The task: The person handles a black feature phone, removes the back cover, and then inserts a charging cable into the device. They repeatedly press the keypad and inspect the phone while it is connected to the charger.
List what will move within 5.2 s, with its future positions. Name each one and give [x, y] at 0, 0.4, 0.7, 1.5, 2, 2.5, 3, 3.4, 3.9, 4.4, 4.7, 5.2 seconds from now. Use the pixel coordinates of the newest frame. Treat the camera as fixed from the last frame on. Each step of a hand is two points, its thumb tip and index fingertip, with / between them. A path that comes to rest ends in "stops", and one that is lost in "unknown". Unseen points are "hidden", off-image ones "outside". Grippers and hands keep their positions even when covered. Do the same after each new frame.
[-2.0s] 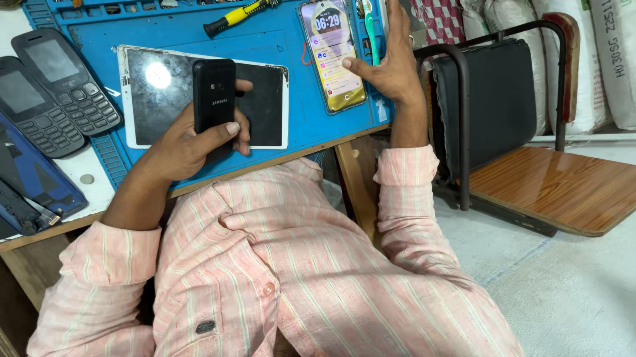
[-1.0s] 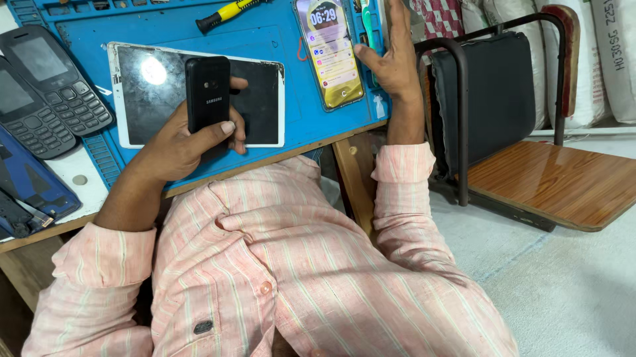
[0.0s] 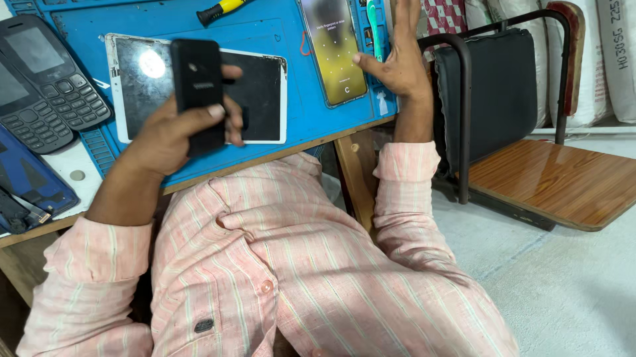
black Samsung feature phone: [199, 95] [187, 86] [186, 85] [188, 92] [179, 94] [198, 92] [204, 64] [192, 55] [178, 67] [182, 66] stops
left hand: [220, 113]/[235, 73] [208, 97]/[222, 61] [190, 81]/[221, 64] [183, 81]/[206, 68] [156, 69]/[212, 75] [186, 87]/[214, 64] [214, 94]/[171, 23] [211, 92]/[142, 30] [213, 87]/[103, 23] [217, 88]/[107, 15] [217, 94]/[117, 11] [218, 96]/[123, 8]
right hand: [354, 59]/outside [350, 98]/outside [349, 99]/outside [331, 78]/outside [354, 92]/[359, 65] [366, 81]/[359, 79] [250, 107]/[253, 51] [230, 88]/[228, 46] [223, 126]/[206, 67] [239, 118]/[208, 68] [233, 121]/[206, 71] [237, 123]/[203, 67]

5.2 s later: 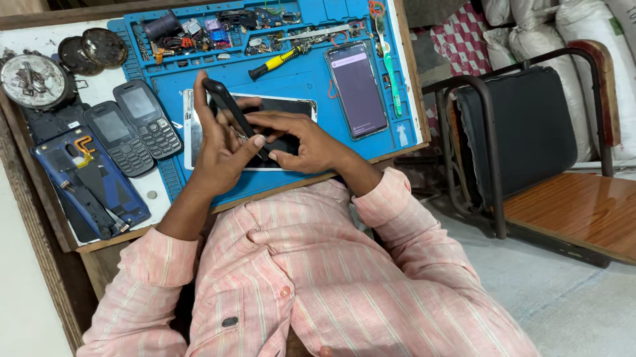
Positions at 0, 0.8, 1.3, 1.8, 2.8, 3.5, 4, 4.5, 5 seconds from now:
black Samsung feature phone: [237, 119] [235, 126] [238, 126] [227, 120] [231, 123] [225, 129] [219, 134] [214, 137] [221, 137]
left hand: [260, 136]/[197, 80] [273, 151]/[193, 87] [273, 155]/[193, 84] [266, 148]/[186, 84] [258, 149]/[199, 83] [249, 133]/[186, 83] [227, 141]/[223, 92] [220, 147]/[237, 97] [216, 141]/[228, 95]
right hand: [275, 157]/[250, 116] [268, 155]/[252, 121] [275, 153]/[256, 120] [275, 144]/[255, 128] [253, 159]/[251, 124] [247, 173]/[248, 132] [240, 181]/[241, 140] [247, 179]/[253, 117] [254, 154]/[249, 159]

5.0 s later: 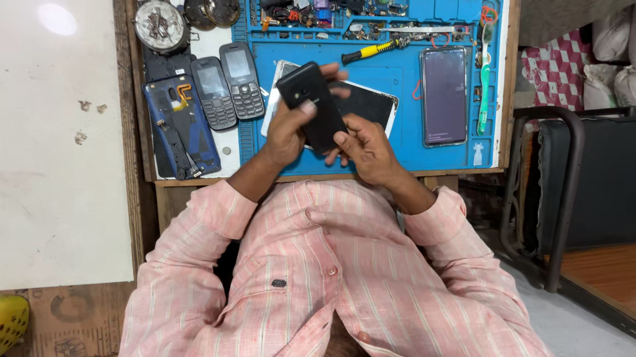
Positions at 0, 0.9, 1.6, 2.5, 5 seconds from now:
black Samsung feature phone: [313, 108] [331, 100] [323, 96] [323, 86] [308, 100]
left hand: [311, 111]/[332, 69] [348, 132]/[350, 97] [335, 113]/[341, 98] [332, 100]/[339, 74] [324, 92]/[318, 71]
right hand: [337, 132]/[328, 136] [344, 138]/[350, 103] [327, 146]/[352, 82] outside outside

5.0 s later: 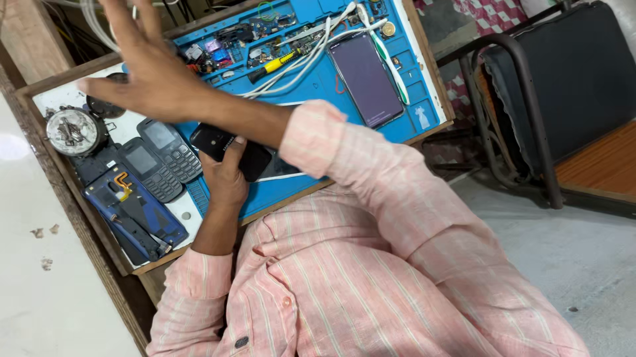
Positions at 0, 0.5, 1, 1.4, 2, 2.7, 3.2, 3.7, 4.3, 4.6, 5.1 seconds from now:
black Samsung feature phone: [231, 151] [231, 149] [227, 147] [230, 146] [231, 148] [212, 149] [222, 145] stops
bunch of white cables: [290, 71] [264, 91] [264, 91] [264, 91] [262, 93] [244, 104] [252, 99] [258, 94] [266, 80] [265, 77] [263, 84]
left hand: [240, 138]/[228, 122] [244, 141]/[241, 127] [239, 140]/[237, 124] [241, 140]/[239, 123] [243, 142]/[241, 124] [181, 134]/[215, 121] [195, 128]/[229, 120] [201, 125]/[230, 117] [209, 125]/[229, 117] stops

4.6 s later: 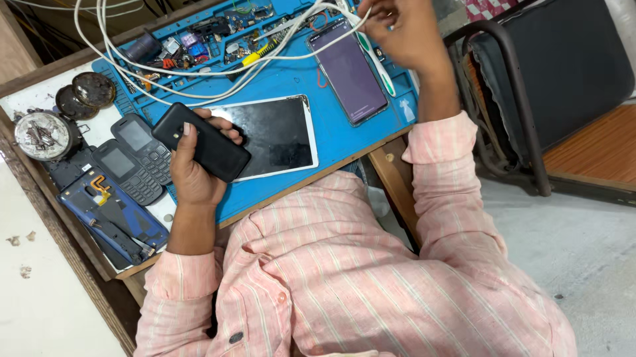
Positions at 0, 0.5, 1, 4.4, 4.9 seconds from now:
black Samsung feature phone: [202, 142] [202, 143] [203, 145] [222, 155] [214, 155]
bunch of white cables: [241, 73] [239, 81] [229, 98] hidden hidden
left hand: [187, 125]/[207, 115] [188, 125]/[207, 115] [195, 129]/[211, 118] [236, 145]/[242, 137] [213, 136]/[231, 132]
right hand: [365, 23]/[363, 12] [353, 22]/[354, 8] [319, 22]/[306, 5] unknown

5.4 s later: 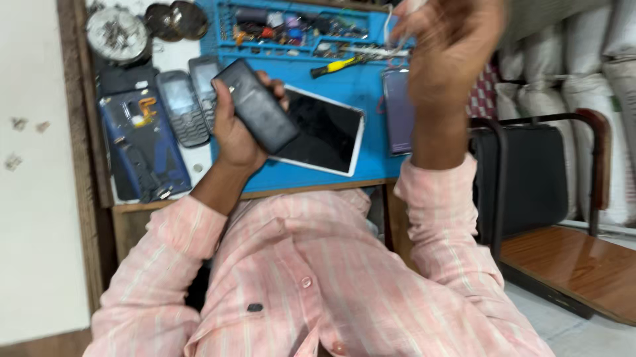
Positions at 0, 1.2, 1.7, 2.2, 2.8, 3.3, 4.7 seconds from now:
black Samsung feature phone: [255, 106] [297, 139] [291, 131] [294, 133] [299, 135] [302, 137] [306, 142]
white charging cable: [389, 28] [376, 82] [380, 80] [376, 81] [389, 77] [389, 80] [371, 68]
left hand: [213, 81]/[265, 85] [320, 154]/[302, 125] [304, 148]/[291, 85] [303, 142]/[302, 83] [328, 148]/[303, 99] [327, 145]/[305, 103] [316, 142]/[309, 96]
right hand: [420, 17]/outside [336, 156]/[344, 145] [330, 128]/[339, 124] [324, 127]/[333, 123] [337, 128]/[340, 123] [338, 125]/[343, 120] [325, 126]/[332, 117]

